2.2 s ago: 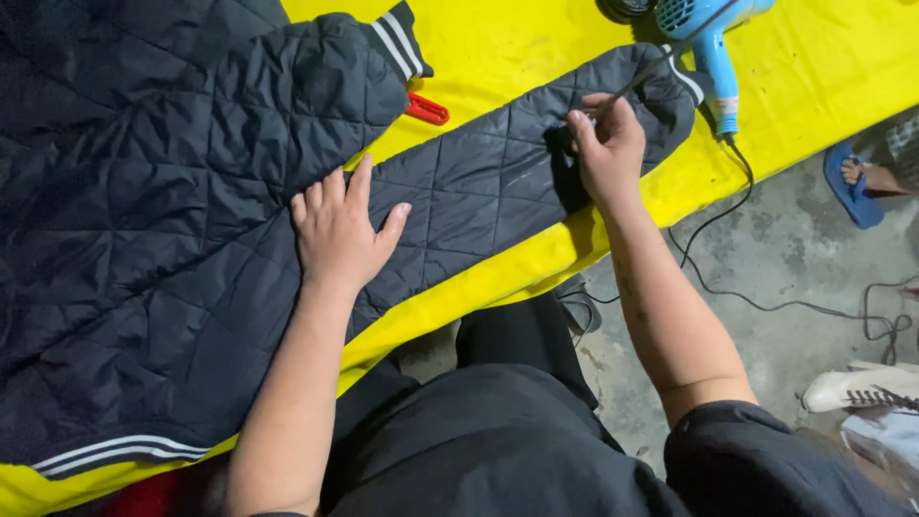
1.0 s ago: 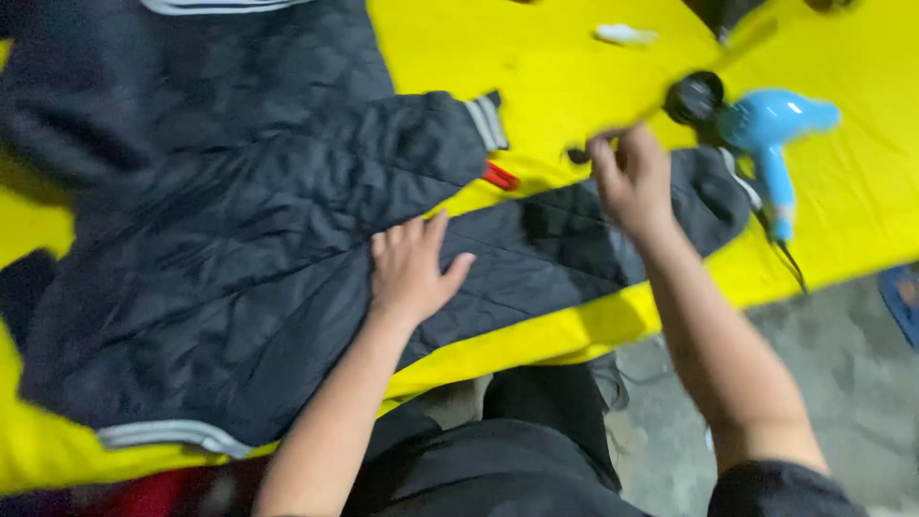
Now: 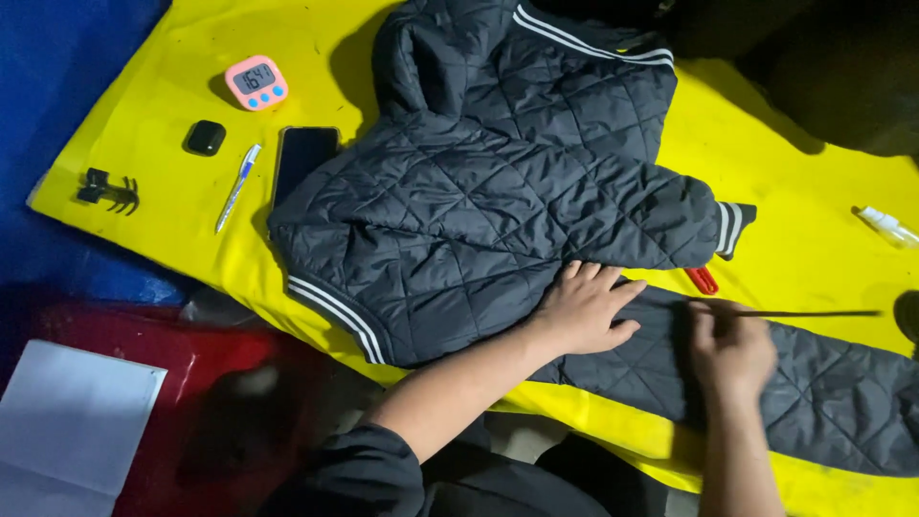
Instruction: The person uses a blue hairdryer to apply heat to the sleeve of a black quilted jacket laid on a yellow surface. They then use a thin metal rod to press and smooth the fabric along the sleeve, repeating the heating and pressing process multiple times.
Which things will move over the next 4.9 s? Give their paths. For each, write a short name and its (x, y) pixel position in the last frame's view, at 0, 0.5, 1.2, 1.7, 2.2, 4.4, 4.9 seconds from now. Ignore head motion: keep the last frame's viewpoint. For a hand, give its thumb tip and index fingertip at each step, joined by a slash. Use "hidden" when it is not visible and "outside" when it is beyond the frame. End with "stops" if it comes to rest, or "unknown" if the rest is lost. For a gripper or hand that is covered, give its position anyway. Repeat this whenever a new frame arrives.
thin rod with a padded tip: (783, 313) (764, 325) (817, 354) (794, 350) (823, 393) (846, 393) (725, 385)
right hand: (700, 306)/(705, 309) (681, 315)/(693, 311) (741, 325)/(754, 328) (712, 324)/(730, 324) (741, 350)/(749, 349) (740, 361)/(752, 361) (693, 384)/(711, 382)

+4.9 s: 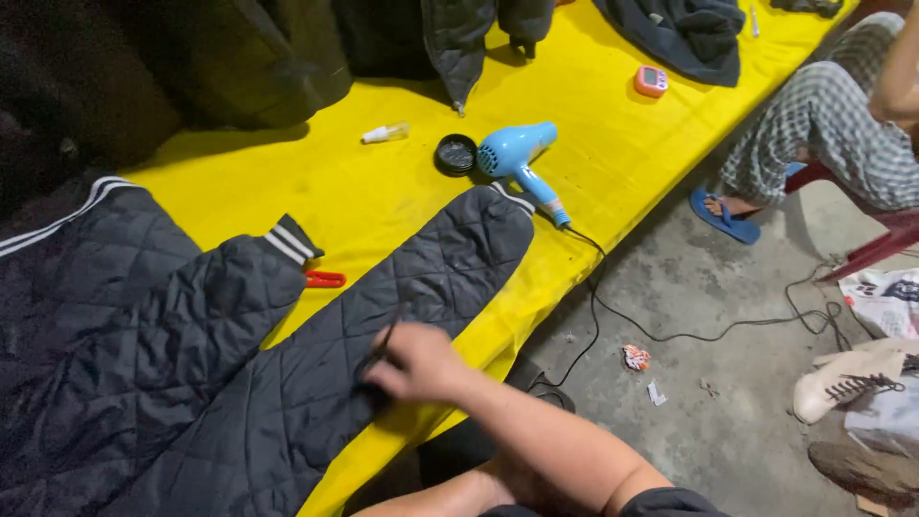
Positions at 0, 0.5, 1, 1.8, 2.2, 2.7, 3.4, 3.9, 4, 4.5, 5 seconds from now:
thin rod with a padded tip: (385, 342) (352, 381) (463, 267) (442, 290) (392, 303) (411, 302) (439, 298) (391, 394) (379, 362) (345, 407) (310, 426)
right hand: (367, 368)/(379, 349) (356, 410)/(364, 391) (423, 320)/(424, 315) (421, 310)/(418, 305) (386, 308)/(376, 300) (403, 297)/(404, 289) (395, 325)/(394, 316) (353, 422)/(353, 418) (345, 424)/(342, 420) (317, 442)/(317, 426) (286, 451)/(287, 437)

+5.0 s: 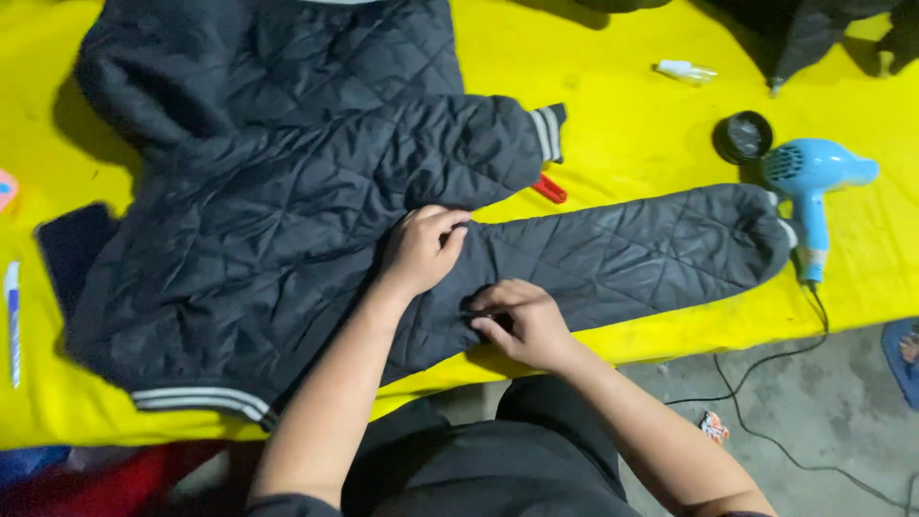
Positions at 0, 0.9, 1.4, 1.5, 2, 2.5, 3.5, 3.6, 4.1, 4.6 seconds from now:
thin rod with a padded tip: (500, 310) (514, 285) (501, 286) (470, 305) (475, 295) (499, 294) (503, 295) (480, 292) (490, 282) (488, 308)
right hand: (472, 317)/(475, 306) (461, 299)/(466, 289) (452, 301)/(457, 293) (449, 326)/(452, 314) (443, 327)/(447, 314) (440, 330)/(440, 314) (441, 337)/(445, 319) (448, 327)/(449, 316) (449, 329)/(451, 318) (457, 329)/(469, 323)

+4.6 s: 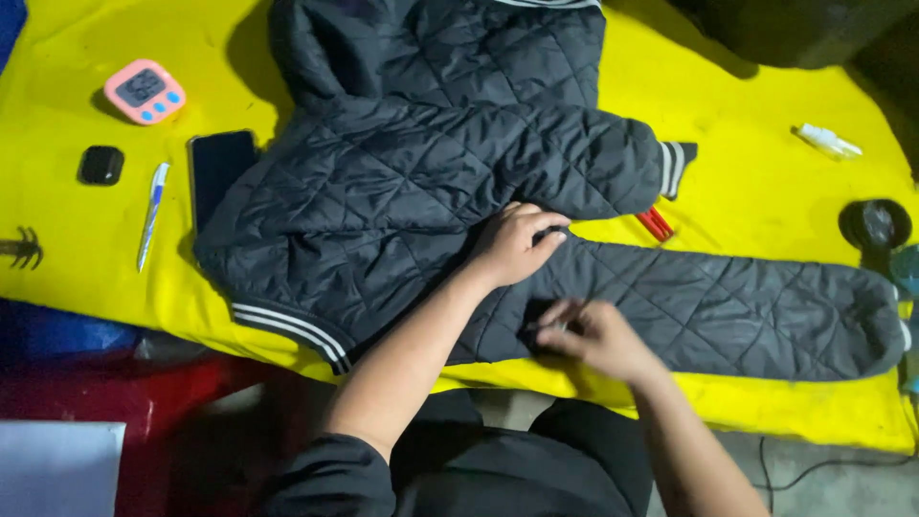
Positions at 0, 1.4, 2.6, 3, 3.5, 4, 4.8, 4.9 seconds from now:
thin rod with a padded tip: (574, 319) (620, 253) outside outside outside outside (687, 320) (698, 315)
left hand: (562, 236)/(570, 223) (614, 324)/(614, 265) (618, 320)/(619, 284) (624, 322)/(627, 290) (615, 324)/(621, 291) (618, 325)/(621, 291) (602, 311)/(616, 286) (604, 309)/(613, 286)
right hand: (539, 330)/(551, 328) (635, 278)/(695, 231) outside outside outside outside (636, 303)/(635, 299) (634, 299)/(633, 293)

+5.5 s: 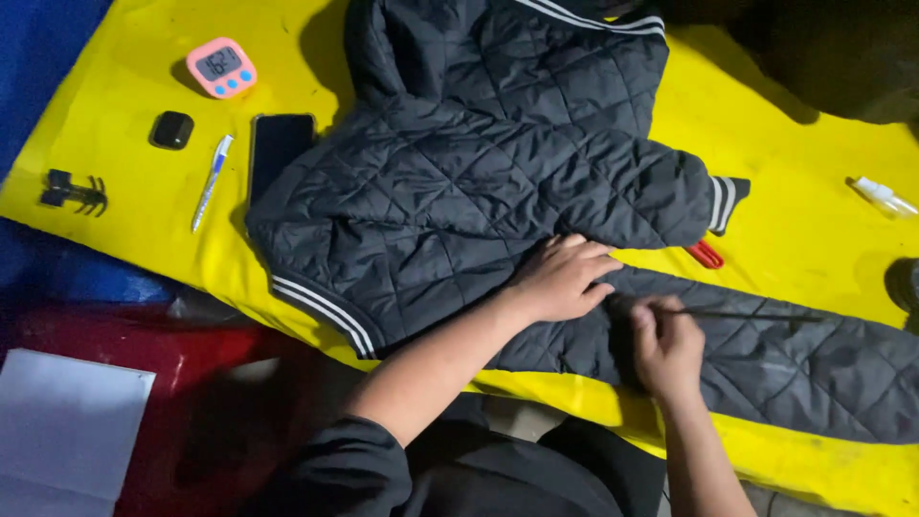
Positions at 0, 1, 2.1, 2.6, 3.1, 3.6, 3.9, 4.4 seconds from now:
thin rod with a padded tip: (711, 314) (682, 315) (738, 362) (719, 367) (744, 357) (777, 349) (658, 386) (690, 382)
right hand: (639, 311)/(638, 312) (617, 325)/(617, 321) (689, 336)/(687, 334) (663, 341)/(659, 335) (684, 333)/(685, 322) (703, 322)/(697, 316) (609, 361)/(606, 354) (641, 357)/(639, 350)

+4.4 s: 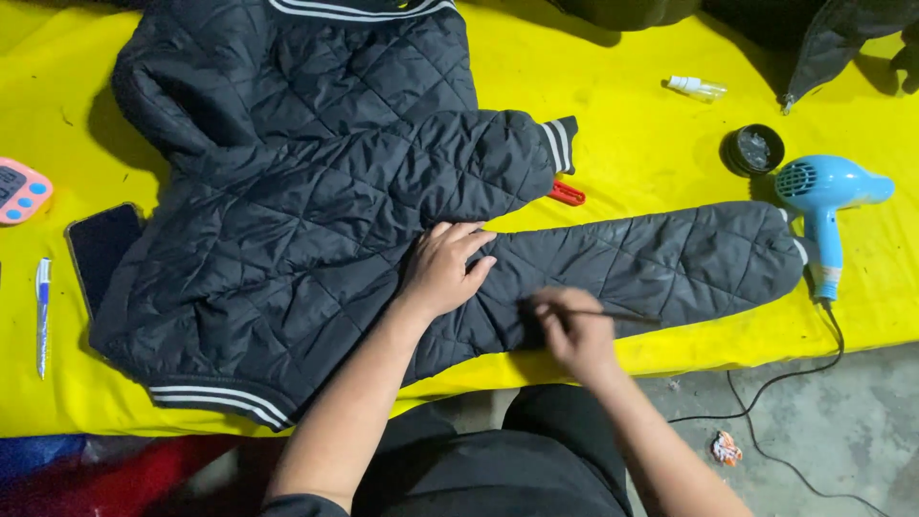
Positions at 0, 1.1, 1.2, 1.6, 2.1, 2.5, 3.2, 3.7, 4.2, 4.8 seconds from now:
thin rod with a padded tip: (596, 312) (673, 230) (683, 205) (630, 158) stops
blue hairdryer: (826, 197) (826, 197) (826, 197) (826, 197) (828, 198) (918, 261) (750, 313) (754, 272) (739, 261) (722, 294)
left hand: (490, 259)/(496, 235) (492, 261)/(496, 236) (493, 260)/(496, 236) (494, 261)/(497, 237) (494, 261)/(495, 237) (545, 295)/(532, 239) (530, 302)/(521, 243) (522, 303)/(517, 248) (529, 314)/(532, 262) (527, 313)/(532, 262)
right hand: (537, 310)/(533, 305) (657, 236)/(666, 231) (664, 217)/(696, 196) (604, 218)/(623, 199) (801, 237)/(841, 234) (871, 308)/(874, 304) (699, 378)/(709, 373) (704, 348)/(726, 324) (695, 336)/(725, 314) (692, 379)/(708, 358)

